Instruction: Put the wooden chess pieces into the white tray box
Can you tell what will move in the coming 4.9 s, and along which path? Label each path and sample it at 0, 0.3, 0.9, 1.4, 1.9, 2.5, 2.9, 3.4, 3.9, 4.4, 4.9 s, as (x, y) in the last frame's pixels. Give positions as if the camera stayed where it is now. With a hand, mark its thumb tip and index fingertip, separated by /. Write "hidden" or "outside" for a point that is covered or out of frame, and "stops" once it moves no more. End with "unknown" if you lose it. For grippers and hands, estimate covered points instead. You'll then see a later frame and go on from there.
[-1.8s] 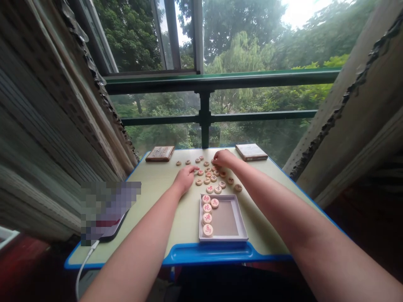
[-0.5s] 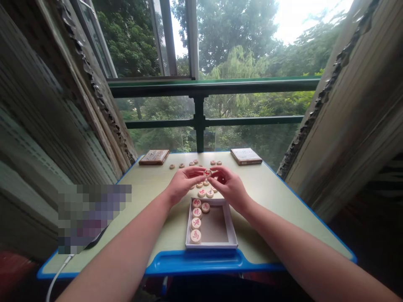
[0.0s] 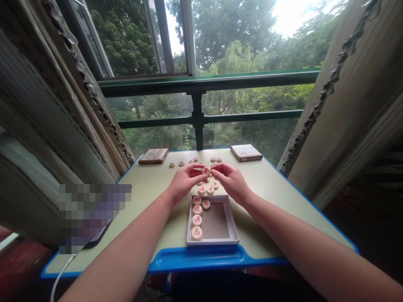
round wooden chess piece with red character: (207, 171) (206, 171) (206, 172) (206, 174) (206, 171) (208, 173) (210, 188) (205, 203) stops
left hand: (209, 176)/(207, 167) (209, 179)/(206, 169) (209, 179)/(206, 170) (210, 181)/(206, 171) (211, 177)/(206, 174) (210, 178)/(209, 170) (200, 168)/(201, 168) (191, 163)/(195, 169) (192, 164)/(195, 170) (193, 170)/(196, 169) (202, 174)/(205, 178)
right hand: (210, 171)/(209, 170) (208, 172)/(208, 170) (210, 176)/(207, 170) (208, 176)/(207, 171) (208, 175)/(208, 171) (209, 174)/(209, 171) (209, 193)/(209, 186) (207, 209)/(208, 199) (207, 208)/(206, 200) (207, 186)/(207, 184) (210, 174)/(206, 171)

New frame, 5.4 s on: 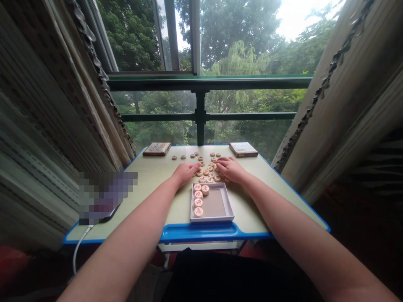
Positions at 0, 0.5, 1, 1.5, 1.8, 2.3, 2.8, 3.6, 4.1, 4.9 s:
round wooden chess piece with red character: hidden hidden (223, 167) (209, 194) (212, 210) (209, 210) (207, 207) (206, 204) (207, 200) (206, 198)
left hand: (200, 163)/(201, 171) (200, 164)/(201, 169) (200, 163)/(201, 167) (198, 163)/(197, 169) (199, 164)/(196, 169) (198, 164)/(195, 169) (197, 164)/(195, 169) (196, 163)/(194, 170) (195, 161)/(193, 167) (194, 161)/(193, 166)
right hand: (216, 164)/(214, 165) (217, 163)/(217, 167) (223, 166)/(221, 164) (212, 197)/(210, 194) (217, 212)/(211, 213) (211, 212)/(210, 206) (210, 210)/(210, 205) (210, 206)/(211, 204) (209, 202)/(216, 201) (209, 200)/(216, 203)

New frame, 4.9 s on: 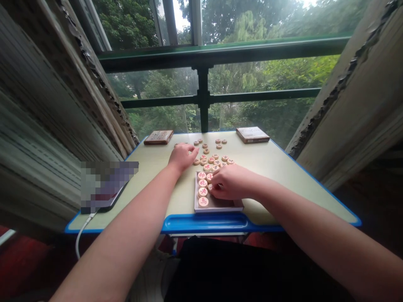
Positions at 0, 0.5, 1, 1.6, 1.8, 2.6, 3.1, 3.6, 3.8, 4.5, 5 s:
round wooden chess piece with red character: hidden hidden hidden hidden hidden hidden hidden hidden (220, 159) (218, 158) (213, 180)
left hand: (198, 148)/(196, 154) (198, 148)/(195, 154) (198, 149)/(196, 155) (203, 159)/(205, 157) (207, 161)/(208, 158) (200, 159)/(208, 158) (205, 157)/(209, 158) (201, 158)/(207, 157) (201, 158)/(208, 154) (205, 157)/(208, 155) (205, 158)/(206, 155)
right hand: (214, 190)/(222, 192) (216, 189)/(223, 191) (215, 190)/(222, 190) (229, 157)/(225, 156) (222, 160)/(219, 158) (224, 158)/(218, 158) (220, 160)/(220, 158) (221, 160)/(220, 157) (221, 159)/(220, 157) (219, 160)/(215, 156) (213, 189)/(211, 179)

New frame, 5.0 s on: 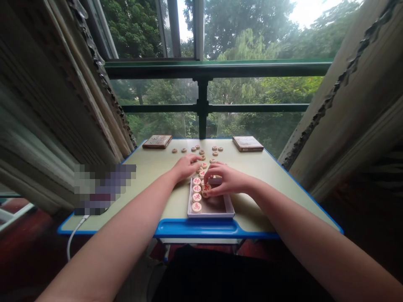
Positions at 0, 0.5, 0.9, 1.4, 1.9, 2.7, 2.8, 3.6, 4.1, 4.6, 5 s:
round wooden chess piece with red character: hidden hidden hidden hidden hidden (200, 162) (202, 158) (206, 168) (201, 167) (197, 167) (197, 162)
left hand: (202, 164)/(203, 161) (203, 161)/(202, 163) (204, 162)/(202, 164) (203, 162)/(204, 164) (203, 165)/(203, 164) (205, 162)/(202, 159) (206, 159)/(204, 157) (207, 164)/(211, 163) (204, 169)/(205, 168) (200, 171)/(204, 164) (201, 165)/(201, 159)
right hand: (206, 195)/(205, 185) (206, 197)/(207, 188) (207, 198)/(208, 188) (207, 197)/(207, 186) (206, 197)/(208, 188) (211, 165)/(210, 162) (211, 167)/(209, 163) (212, 180)/(210, 180) (217, 174)/(214, 173) (219, 174)/(216, 172) (218, 173)/(217, 168)

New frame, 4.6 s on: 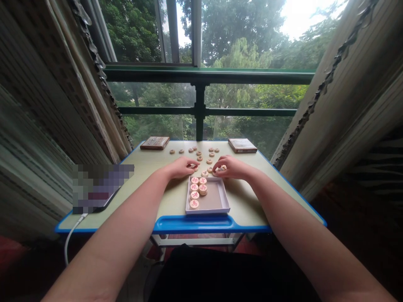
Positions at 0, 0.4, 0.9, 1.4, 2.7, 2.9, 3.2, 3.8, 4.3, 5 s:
round wooden chess piece with red character: (214, 173) (216, 169) (215, 189) (216, 195) (207, 204) (205, 201) (202, 198) stops
round wooden chess piece with red character: (195, 167) (194, 162) (194, 161) (193, 161) (197, 162) (197, 161) (197, 161) (201, 159) (205, 163) (206, 162)
left hand: (197, 171)/(201, 165) (198, 165)/(198, 159) (196, 164)/(197, 159) (195, 164)/(196, 159) (198, 164)/(198, 161) (198, 164)/(198, 161) (198, 164)/(198, 161) (203, 164)/(203, 156) (205, 169)/(209, 161) (206, 167)/(207, 163)
right hand: (216, 174)/(213, 172) (215, 172)/(214, 168) (220, 194)/(216, 194) (220, 198)/(217, 196) (209, 205)/(215, 202) (205, 203)/(215, 201) (204, 200)/(214, 199) (205, 181)/(209, 182) (207, 165)/(205, 163) (207, 166)/(208, 162)

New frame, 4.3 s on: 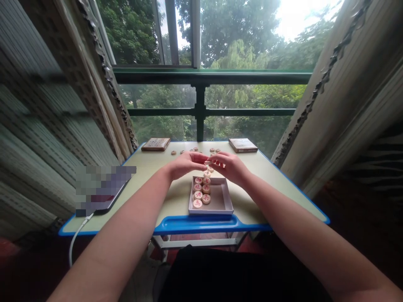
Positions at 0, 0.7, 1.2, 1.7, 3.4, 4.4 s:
round wooden chess piece with red character: (207, 163) (207, 163) (206, 193) stops
round wooden chess piece: hidden hidden hidden hidden (204, 147) (195, 142)
left hand: (208, 169)/(212, 161) (209, 167)/(209, 163) (206, 170)/(206, 166) (206, 171)/(205, 171) (185, 154)/(184, 151) (192, 151)/(188, 144)
right hand: (210, 165)/(207, 163) (209, 165)/(210, 162) (209, 193)/(212, 189) (208, 199)/(212, 196) (205, 149)/(201, 148) (195, 146)/(193, 143)

